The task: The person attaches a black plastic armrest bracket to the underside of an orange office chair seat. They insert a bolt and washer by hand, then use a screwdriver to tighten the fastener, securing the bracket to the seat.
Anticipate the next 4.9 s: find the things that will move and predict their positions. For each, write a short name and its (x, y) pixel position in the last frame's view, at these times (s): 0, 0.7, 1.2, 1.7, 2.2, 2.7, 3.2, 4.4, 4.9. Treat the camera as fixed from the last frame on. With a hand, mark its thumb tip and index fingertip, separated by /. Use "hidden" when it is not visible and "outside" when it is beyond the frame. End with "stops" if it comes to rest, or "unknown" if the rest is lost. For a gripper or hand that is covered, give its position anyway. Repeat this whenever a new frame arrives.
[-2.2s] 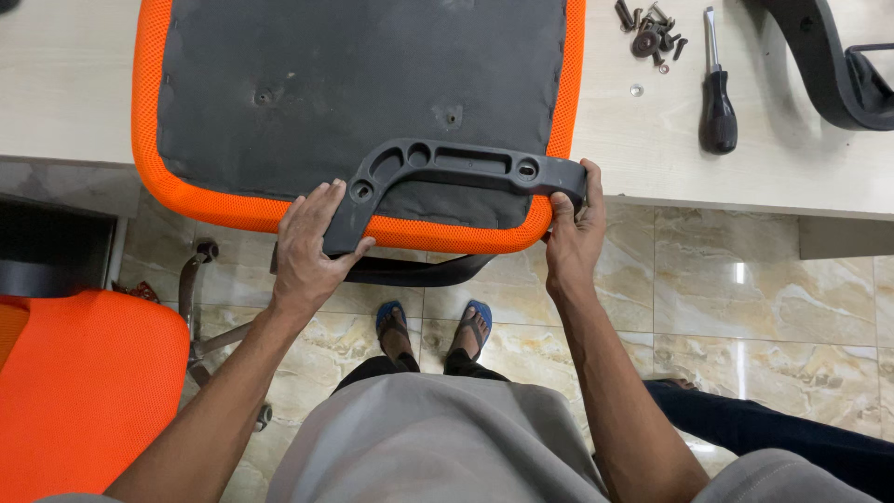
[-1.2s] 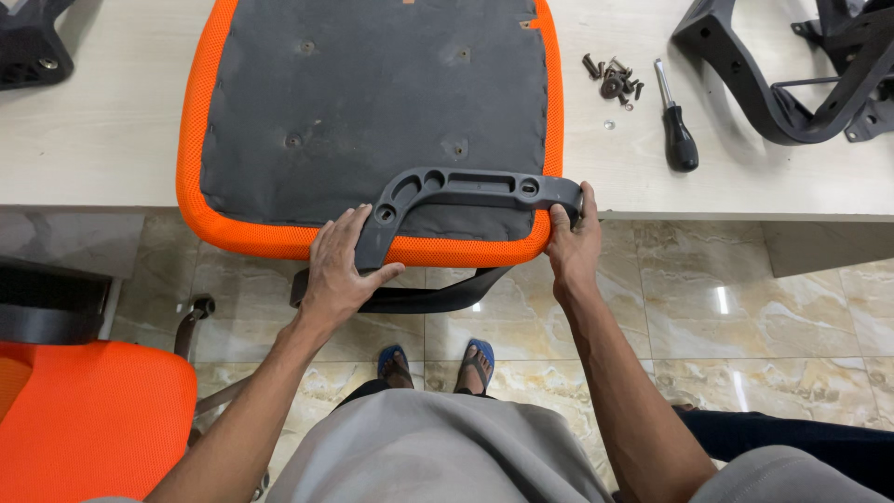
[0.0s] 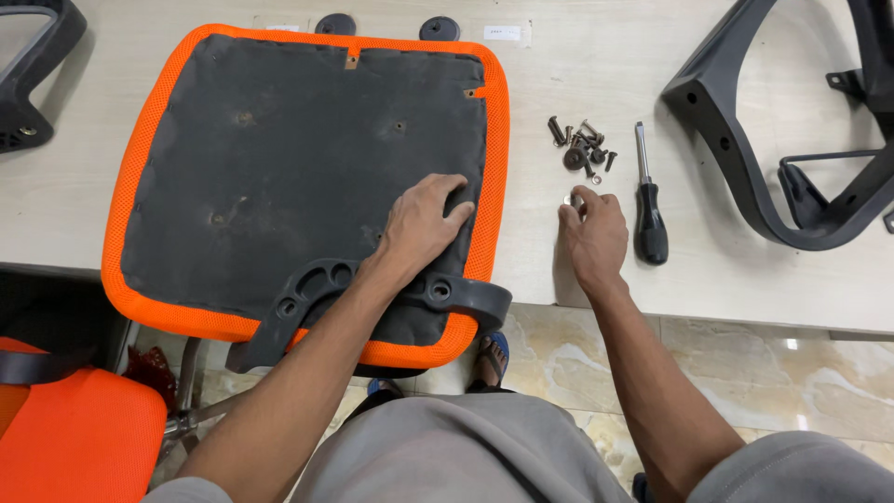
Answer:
small metal washer: (568, 200) hidden hidden (521, 196) (516, 185) (502, 179) (477, 174) hidden hidden
dark metal bolt: hidden hidden hidden hidden hidden (577, 163) (514, 187) hidden hidden
left hand: (468, 206)/(460, 180) (450, 205)/(440, 181) (446, 209)/(439, 182) (494, 187)/(486, 171) (521, 181)/(519, 185) (509, 180)/(506, 181) (478, 177)/(477, 174) (417, 202)/(430, 186) (412, 207)/(428, 190)
right hand: (565, 208)/(578, 193) (554, 216)/(551, 202) (538, 204)/(548, 211) (524, 197)/(525, 199) (538, 187)/(530, 188) (570, 177)/(581, 174) (525, 202)/(525, 193) (429, 185)/(434, 172) (427, 192)/(434, 188)

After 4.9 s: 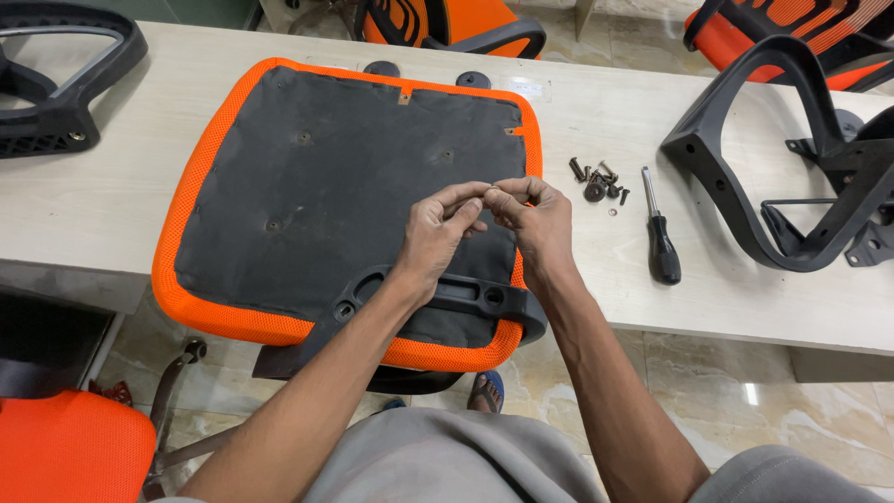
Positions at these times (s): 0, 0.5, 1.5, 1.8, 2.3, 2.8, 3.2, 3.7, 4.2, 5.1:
small metal washer: hidden (487, 204) (466, 192) (487, 185) (504, 183) (499, 190) (496, 196) (491, 202) (486, 208) (486, 222)
dark metal bolt: hidden (487, 201) (467, 189) (483, 181) (501, 181) (493, 189) (485, 199) (488, 202) (482, 208) (476, 223)
left hand: (480, 203)/(492, 191) (481, 212)/(484, 203) (466, 205)/(463, 193) (461, 183)/(477, 191) (488, 168)/(493, 173) (510, 208)/(509, 179) (501, 217)/(504, 196) (494, 213)/(494, 199) (489, 218)/(490, 200) (493, 234)/(489, 206)
right hand: (491, 193)/(495, 191) (492, 211)/(486, 204) (472, 193)/(471, 187) (499, 180)/(490, 178) (518, 176)/(502, 171) (513, 188)/(509, 186) (503, 200)/(497, 198) (504, 196)/(499, 200) (494, 199)/(490, 213) (491, 214)/(496, 236)

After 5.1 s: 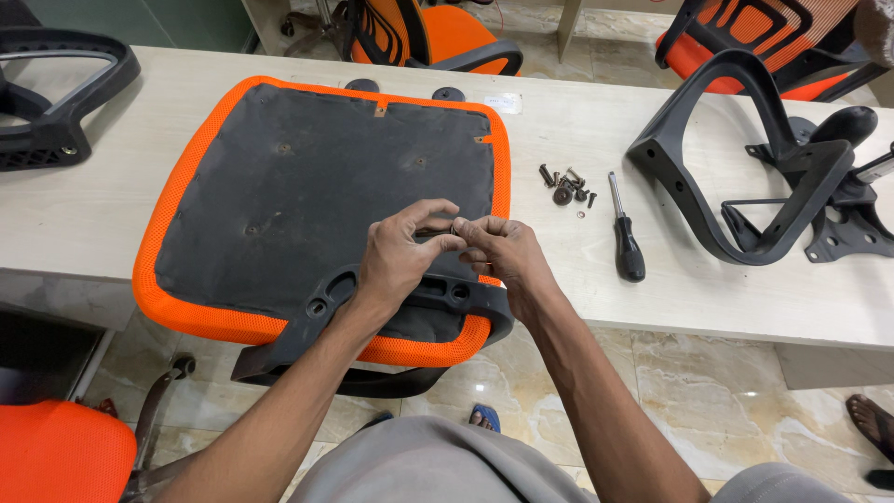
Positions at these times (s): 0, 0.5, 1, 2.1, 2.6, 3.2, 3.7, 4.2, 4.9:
black plastic armrest bracket: (346, 279) (346, 279) (360, 283) (371, 277) (368, 273) (364, 271) (367, 274) stops
dark metal bolt: (443, 229) (449, 245) (460, 287) (487, 273) (471, 279) (462, 284) (465, 283) stops
left hand: (460, 239)/(456, 212) (449, 267)/(436, 227) (455, 307)/(450, 277) (460, 308)/(457, 270) stops
right hand: (457, 220)/(464, 241) (462, 234)/(470, 240) (464, 285)/(473, 281) (500, 271)/(504, 265) (477, 280)/(482, 273) (470, 282)/(469, 278) (469, 277)/(472, 276) (489, 276)/(489, 272) (480, 278)/(481, 274)

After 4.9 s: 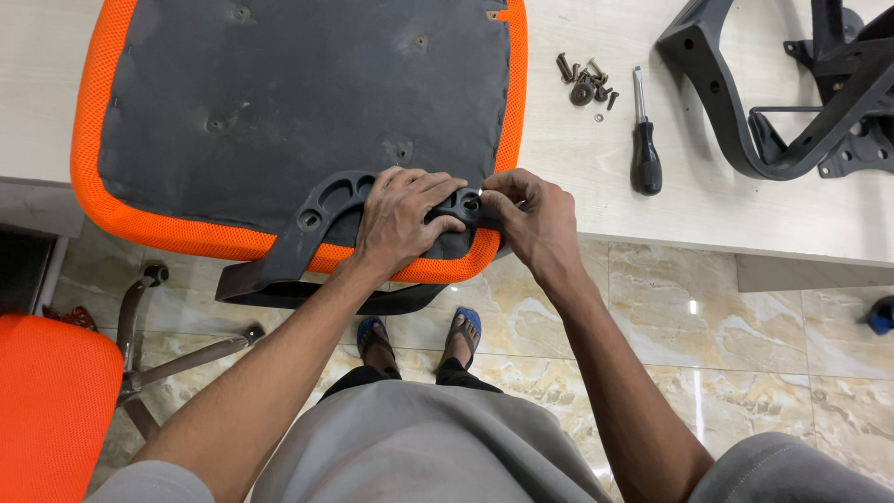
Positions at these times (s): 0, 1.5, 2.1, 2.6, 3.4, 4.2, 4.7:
right hand: (487, 196)/(487, 192) (455, 200)/(477, 196) (447, 200)/(479, 210) (456, 205)/(481, 208) (469, 196)/(482, 180) (461, 192)/(487, 199) (464, 199)/(490, 203)

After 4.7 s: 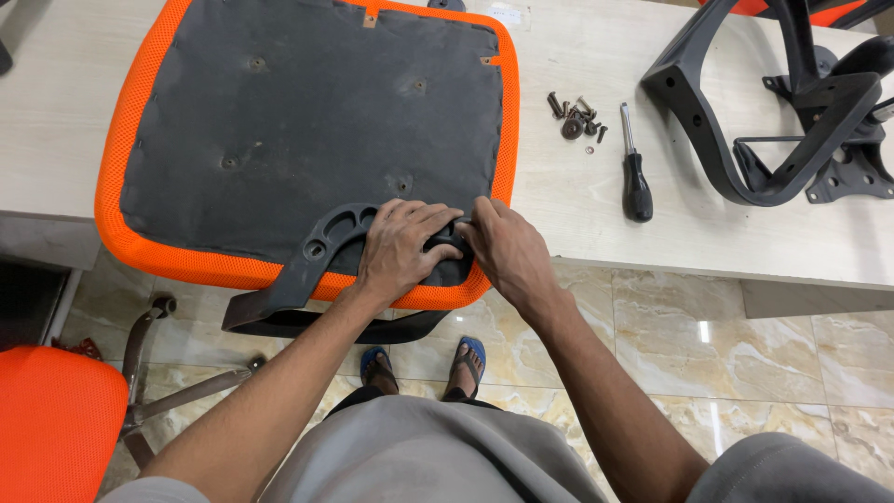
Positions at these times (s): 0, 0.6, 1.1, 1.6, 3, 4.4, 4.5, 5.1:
right hand: (461, 225)/(485, 228) (456, 226)/(481, 227) (460, 230)/(482, 234) (458, 232)/(481, 232) (459, 234)/(481, 232) (457, 235)/(472, 233) (458, 235)/(477, 236) (457, 234)/(466, 231)

